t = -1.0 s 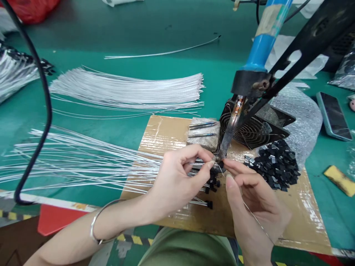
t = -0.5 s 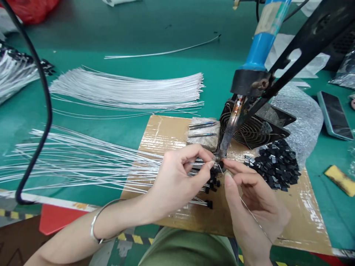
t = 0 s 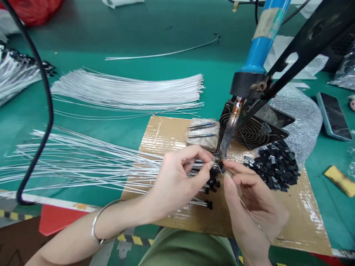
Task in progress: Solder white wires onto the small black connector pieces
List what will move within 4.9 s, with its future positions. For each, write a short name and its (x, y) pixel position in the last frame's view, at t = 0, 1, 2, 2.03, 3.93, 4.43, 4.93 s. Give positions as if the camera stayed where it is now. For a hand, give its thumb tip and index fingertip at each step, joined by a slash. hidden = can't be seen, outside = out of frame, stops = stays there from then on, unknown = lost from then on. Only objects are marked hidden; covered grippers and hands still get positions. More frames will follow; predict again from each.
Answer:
pair of white wires: hidden hidden hidden hidden (108, 116) (66, 104) (79, 136)
left hand: (211, 163)/(212, 168) (210, 165)/(212, 169) (210, 165)/(211, 169) (211, 165)/(211, 168) (174, 111)/(171, 111) (158, 116)/(157, 117) (158, 165)/(152, 171)

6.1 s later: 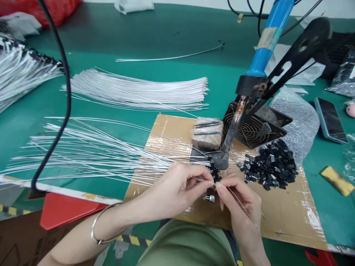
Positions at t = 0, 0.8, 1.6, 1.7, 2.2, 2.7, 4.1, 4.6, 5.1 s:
thin silver solder wire: (241, 205) hidden (250, 199) (249, 204) (245, 202) (246, 199) (248, 198) (244, 200) (245, 200)
pair of white wires: (133, 127) (140, 125) (139, 126) (139, 126) (140, 126) (140, 126) (139, 127) stops
left hand: (213, 183)/(209, 193) (214, 175)/(208, 183) (215, 175)/(210, 183) (215, 174)/(210, 183) (214, 173)/(211, 182) (213, 175)/(208, 184) (210, 173)/(209, 181) (211, 170)/(208, 175) (212, 171)/(211, 179)
right hand: (217, 184)/(216, 197) (259, 183)/(231, 187) (232, 173)/(223, 185) (230, 173)/(219, 180) (221, 177)/(214, 175) (221, 178)/(214, 180) (221, 175)/(216, 176) (219, 175)/(214, 174) (219, 177)/(216, 175)

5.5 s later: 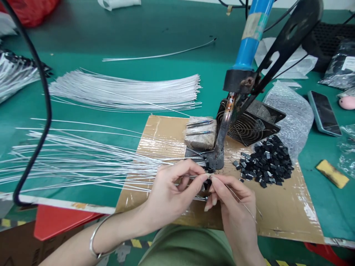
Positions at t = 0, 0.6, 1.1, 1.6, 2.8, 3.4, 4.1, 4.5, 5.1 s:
thin silver solder wire: (241, 202) (244, 198) (243, 203) hidden (278, 209) (255, 200) (252, 200) (252, 200) (244, 186)
small black connector: hidden hidden hidden hidden (243, 176) (218, 173) (215, 176) (214, 176) (213, 171)
left hand: (204, 174)/(204, 182) (203, 176)/(204, 186) (203, 174)/(204, 183) (205, 174)/(205, 180) (206, 173)/(205, 179) (210, 172)/(209, 176) (214, 175)/(211, 181) (216, 175)/(212, 181) (215, 172)/(211, 177)
right hand: (214, 180)/(210, 181) (215, 181)/(212, 187) (215, 178)/(211, 181) (239, 179)/(217, 176) (243, 179)/(244, 178) (222, 172)/(221, 173) (218, 171)/(216, 174) (218, 172)/(216, 175) (242, 177)/(230, 162)

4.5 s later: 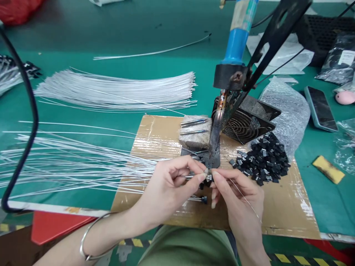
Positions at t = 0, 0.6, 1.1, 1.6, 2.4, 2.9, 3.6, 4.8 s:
thin silver solder wire: (247, 200) (240, 186) (243, 208) (243, 202) (242, 193) (242, 193) (242, 195) (242, 197)
small black connector: (209, 177) (208, 171) (209, 168) (208, 164) (209, 154) stops
left hand: (210, 176)/(206, 182) (210, 172)/(206, 177) (209, 168)/(206, 173) (206, 163)/(204, 169) (204, 155)/(204, 160) stops
right hand: (213, 172)/(211, 175) (238, 177)/(225, 162) (230, 180)/(227, 193) (225, 174)/(227, 187) (223, 167)/(225, 180) (223, 167)/(225, 180) (223, 167)/(225, 179) (220, 169)/(222, 179)

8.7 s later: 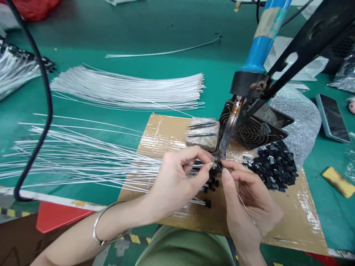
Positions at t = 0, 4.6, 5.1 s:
pair of white wires: hidden (101, 93) (91, 87)
left hand: (210, 164)/(211, 169) (166, 99)/(160, 100) (162, 90)/(162, 95)

